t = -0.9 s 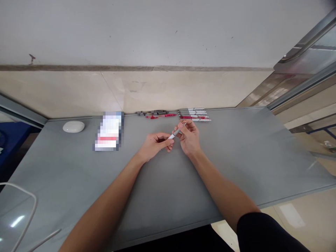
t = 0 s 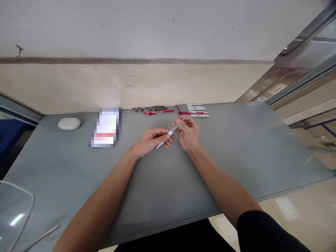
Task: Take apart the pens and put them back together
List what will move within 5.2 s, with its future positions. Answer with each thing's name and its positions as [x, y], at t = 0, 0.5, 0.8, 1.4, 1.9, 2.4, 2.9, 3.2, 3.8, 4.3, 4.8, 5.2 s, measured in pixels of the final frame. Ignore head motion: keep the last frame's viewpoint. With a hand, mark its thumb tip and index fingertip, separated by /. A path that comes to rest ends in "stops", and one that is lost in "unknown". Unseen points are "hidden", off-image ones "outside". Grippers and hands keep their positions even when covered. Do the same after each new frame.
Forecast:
white pen with gray grip: [170, 134] [170, 134] [171, 134] [173, 136] [173, 130] [172, 134] [174, 130] [173, 133] [175, 131] [174, 131] [169, 129] [154, 121]
left hand: [171, 136]/[174, 137] [171, 135]/[175, 138] [173, 136]/[175, 135] [174, 137]/[177, 143] [174, 134]/[174, 139] [173, 133]/[176, 141] [175, 132]/[174, 140] [173, 132]/[176, 141] [175, 133]/[176, 140] [176, 134]/[175, 142] [171, 132]/[172, 134] [160, 123]/[156, 124]
right hand: [177, 120]/[180, 120] [180, 121]/[181, 118] [180, 120]/[182, 119] [182, 122]/[184, 121] [182, 118]/[186, 119] [185, 122]/[186, 121] [184, 117]/[186, 118] [183, 121]/[185, 118] [184, 120]/[186, 117] [184, 121]/[187, 119] [185, 118]/[186, 114] [177, 122]/[175, 119]

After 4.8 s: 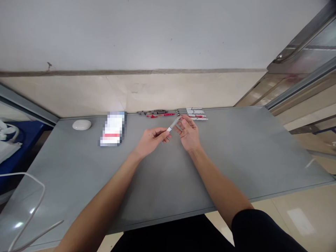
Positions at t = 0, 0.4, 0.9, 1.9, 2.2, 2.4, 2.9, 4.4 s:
white pen with gray grip: [169, 130] [154, 123] [165, 124] [183, 128] stops
left hand: [170, 132]/[171, 135] [160, 124]/[157, 126] [161, 129]/[163, 128] [162, 137]/[160, 127] stops
right hand: [183, 120]/[184, 117] [175, 124]/[174, 121] [182, 120]/[181, 119] [201, 121]/[197, 125] stops

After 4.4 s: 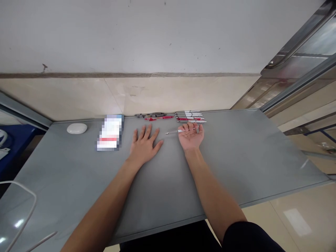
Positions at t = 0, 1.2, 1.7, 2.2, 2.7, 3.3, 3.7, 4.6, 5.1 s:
white pen with gray grip: [182, 131] [182, 131] [182, 131] [181, 131] [181, 131] [173, 136] [169, 136] [184, 126] [191, 123]
right hand: [200, 124]/[196, 129] [199, 124]/[196, 129] [198, 124]/[196, 130] [197, 124]/[196, 130] [201, 123]/[196, 128] [192, 123]/[186, 132] [182, 126]/[178, 125] [184, 127]/[179, 126] [192, 123]/[188, 123]

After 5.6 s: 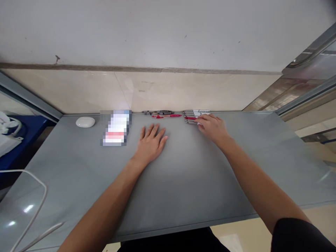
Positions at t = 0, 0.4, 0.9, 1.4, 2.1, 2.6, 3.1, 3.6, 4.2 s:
red pen with clear barrel: [167, 116] [167, 116] [167, 116] [167, 116] [167, 116] [167, 117] [167, 117] [166, 120] [167, 128]
left hand: [166, 138]/[165, 129] [165, 138]/[165, 129] [159, 136]/[159, 128] [159, 137]/[159, 127] [164, 125]/[165, 118] [165, 120]/[169, 117] [165, 118]/[169, 116] [162, 122]/[166, 119] [166, 131]/[167, 129]
right hand: [202, 123]/[196, 122] [193, 126]/[188, 123] [169, 139]/[167, 131] [167, 142]/[167, 130] [168, 141]/[167, 130] [168, 141]/[167, 131] [168, 141]/[167, 131] [168, 141]/[167, 131] [176, 127]/[172, 122]

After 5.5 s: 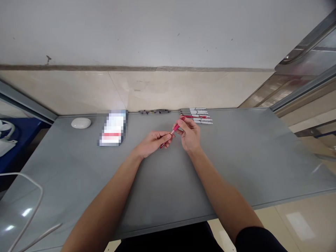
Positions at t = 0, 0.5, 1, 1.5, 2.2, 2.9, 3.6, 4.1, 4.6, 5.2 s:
left hand: [173, 135]/[171, 144] [172, 133]/[174, 140] [169, 132]/[169, 139] [169, 133]/[170, 135] [170, 134]/[169, 141] [171, 134]/[171, 133] [170, 134]/[170, 138] [170, 133]/[171, 135] [171, 135]/[171, 136] [171, 135]/[171, 133]

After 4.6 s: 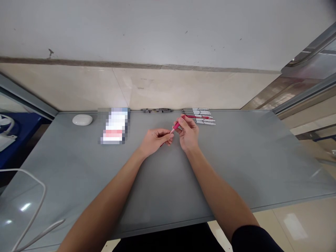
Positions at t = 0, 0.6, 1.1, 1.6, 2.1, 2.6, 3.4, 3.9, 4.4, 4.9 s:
left hand: [174, 135]/[174, 136] [174, 135]/[173, 133] [174, 135]/[173, 141] [175, 137]/[175, 136] [174, 137]/[175, 139] [175, 137]/[176, 145] [175, 134]/[174, 137] [174, 135]/[175, 142] [173, 135]/[173, 138] [173, 135]/[173, 135]

